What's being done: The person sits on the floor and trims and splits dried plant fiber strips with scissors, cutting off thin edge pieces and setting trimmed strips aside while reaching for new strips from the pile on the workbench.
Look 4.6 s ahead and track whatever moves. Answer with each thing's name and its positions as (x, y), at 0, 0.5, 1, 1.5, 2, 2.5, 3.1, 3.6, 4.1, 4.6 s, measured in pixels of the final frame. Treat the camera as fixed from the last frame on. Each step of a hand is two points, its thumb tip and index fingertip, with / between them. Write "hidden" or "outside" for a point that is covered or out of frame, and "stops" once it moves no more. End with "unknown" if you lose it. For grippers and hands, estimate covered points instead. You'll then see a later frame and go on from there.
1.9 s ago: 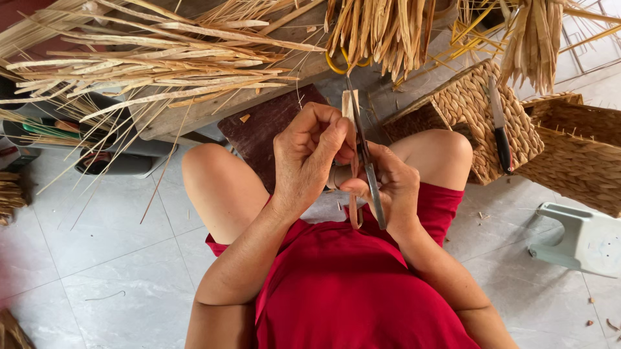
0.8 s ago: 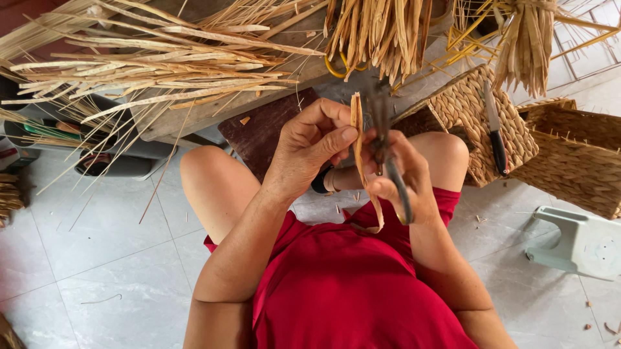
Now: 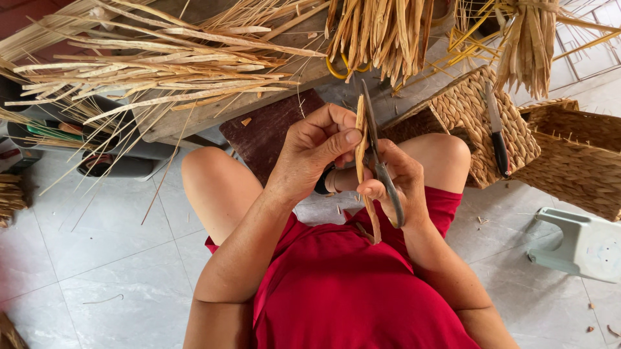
large metal scissors: (376, 157) (448, 130) (471, 145) (466, 144) (462, 147) (462, 146) (458, 146) (454, 145) (442, 139) (411, 146)
dried fiber strip: (361, 173) (227, 117) hidden hidden hidden hidden hidden hidden hidden hidden
dried fiber strip: hidden hidden hidden hidden hidden hidden outside outside (297, 162) (380, 103)
left hand: (352, 132)/(354, 133) (165, 85)/(169, 96) (113, 24)/(97, 31) (304, 53)/(306, 39) outside outside (333, 25)/(322, 18) outside (312, 62)/(331, 52) (368, 119)/(366, 101)
right hand: (360, 189)/(359, 154) (441, 156)/(425, 135) (475, 148)/(456, 143) (459, 148)/(450, 143) (454, 151)/(448, 146) (454, 149)/(447, 145) (446, 154)/(443, 150) (439, 152)/(437, 147) (425, 157)/(432, 132) (387, 182)/(408, 129)

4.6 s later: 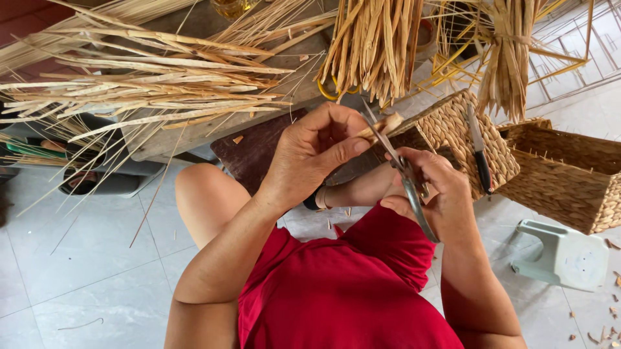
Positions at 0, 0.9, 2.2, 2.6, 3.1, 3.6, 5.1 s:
large metal scissors: (402, 169) (446, 169) (384, 155) (388, 154) (429, 142) (394, 147) outside
dried fiber strip: (374, 131) (389, 148) (363, 171) (365, 183) (372, 183) (367, 183) (303, 188)
left hand: (362, 146)/(360, 128) (374, 158)/(379, 142) (356, 157)/(354, 150) (364, 155)/(359, 149) (372, 157)/(366, 148) (363, 157)/(358, 150) unknown
right hand: (380, 203)/(398, 153) (406, 192)/(430, 158) (367, 158)/(386, 137) (376, 155)/(393, 137) (383, 154)/(408, 136) (373, 156)/(393, 132) outside/(615, 158)

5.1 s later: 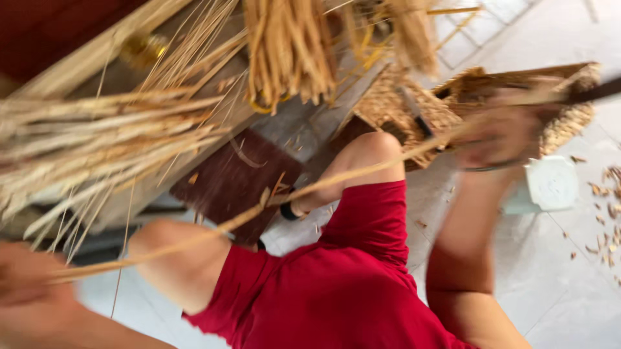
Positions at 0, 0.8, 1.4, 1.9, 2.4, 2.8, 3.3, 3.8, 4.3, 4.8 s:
large metal scissors: (543, 114) (375, 114) (339, 120) (308, 175) (304, 179) (320, 162) (320, 176) (312, 185) (318, 181) (374, 138)
dried fiber strip: (267, 204) (311, 193) (295, 195) (292, 184) (291, 183) (294, 183) (294, 190) (298, 191) (302, 190) (43, 228)
split half of a dried fiber strip: hidden (273, 210) (259, 180) (253, 180) (250, 183) (253, 186) (240, 185) (249, 185) (253, 189) (110, 257)
right hand: (534, 97)/(525, 87) (316, 150)/(338, 119) (311, 167)/(322, 115) (293, 218)/(305, 158) (291, 214)/(296, 166) (304, 196)/(307, 165) (308, 204)/(302, 162) (306, 219)/(299, 176) (310, 215)/(307, 176) (362, 163)/(355, 138)

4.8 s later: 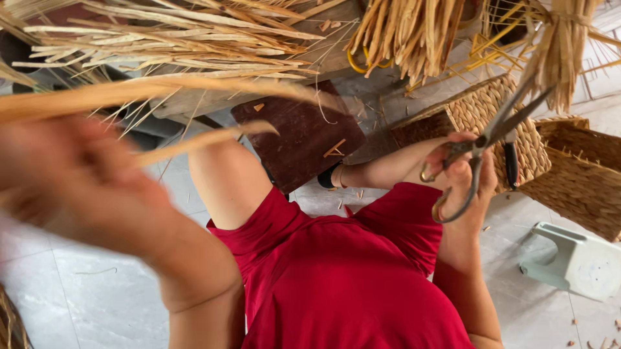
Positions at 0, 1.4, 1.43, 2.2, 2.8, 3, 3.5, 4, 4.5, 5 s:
large metal scissors: (480, 143) (456, 124) (456, 125) (396, 153) (378, 161) (380, 162) (395, 157) (402, 151) (388, 157) (416, 147)
split half of a dried fiber strip: (189, 145) (407, 138) (406, 137) (362, 143) (369, 143) (372, 152) (376, 162) (371, 154) (377, 156) (366, 149)
left hand: (59, 142)/(92, 148) (390, 154)/(389, 133) (388, 154)/(385, 141) (357, 135)/(359, 134) (360, 137)/(362, 137) (364, 139)/(364, 140) (366, 140)/(372, 137) (363, 132)/(362, 130) (369, 136)/(370, 135) (347, 119)/(352, 119)
right hand: (458, 164)/(454, 135) (397, 139)/(429, 113) (395, 140)/(428, 112) (366, 192)/(395, 132) (352, 201)/(383, 145) (356, 197)/(382, 149) (369, 188)/(382, 151) (375, 181)/(390, 136) (362, 188)/(383, 138) (397, 173)/(399, 142)

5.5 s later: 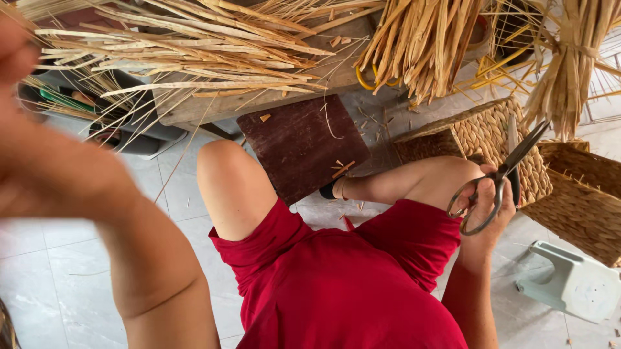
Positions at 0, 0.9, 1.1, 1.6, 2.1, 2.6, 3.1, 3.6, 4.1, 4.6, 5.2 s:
large metal scissors: (501, 174) (472, 174) (472, 174) (471, 174) (472, 174) (463, 171) (417, 177) (427, 178) (444, 188) (487, 155) (478, 127)
dried fiber strip: hidden (387, 22) (385, 14) (380, 1) outside (330, 77) (359, 152) (390, 144) (393, 153) (414, 156) (356, 180)
right hand: (487, 178)/(482, 168) (456, 180)/(459, 169) (455, 179)/(458, 168) (455, 178)/(459, 168) (456, 176)/(459, 168) (445, 177)/(455, 163) (389, 215)/(416, 162) (395, 216)/(422, 160) (412, 208)/(435, 170) (425, 164)/(462, 142) (437, 143)/(459, 122)

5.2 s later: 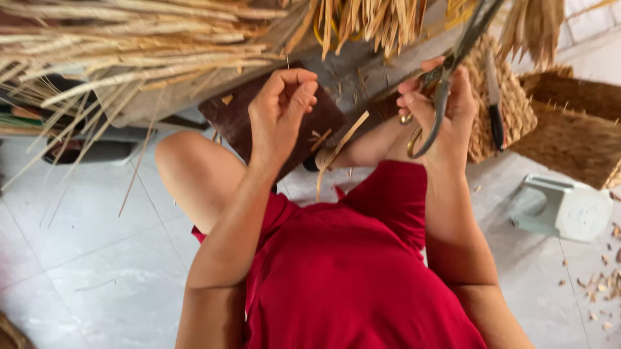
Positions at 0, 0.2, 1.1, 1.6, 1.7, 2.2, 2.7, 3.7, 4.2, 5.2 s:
large metal scissors: (447, 70) (430, 115) (429, 118) (418, 116) (414, 116) (414, 119) (422, 113) (415, 111) (386, 106) hidden
dried fiber strip: (335, 153) (335, 153) (348, 127) (366, 122) (363, 123) (365, 120) (364, 121) (356, 143) (348, 142) (328, 130)
left hand: (313, 91)/(313, 85) (322, 128)/(320, 118) (357, 114)/(356, 100) (361, 127)/(360, 114) (360, 130)/(354, 119) (359, 127)/(351, 119) (361, 127)/(353, 119) (353, 123)/(349, 117) (346, 116)/(336, 111) outside
right hand: (407, 95)/(427, 67) (407, 123)/(421, 106) (400, 137)/(414, 115) (371, 123)/(397, 104) (370, 125)/(395, 105) (372, 125)/(397, 103) (372, 120)/(399, 96) (362, 122)/(394, 96) (358, 114)/(375, 95) unknown

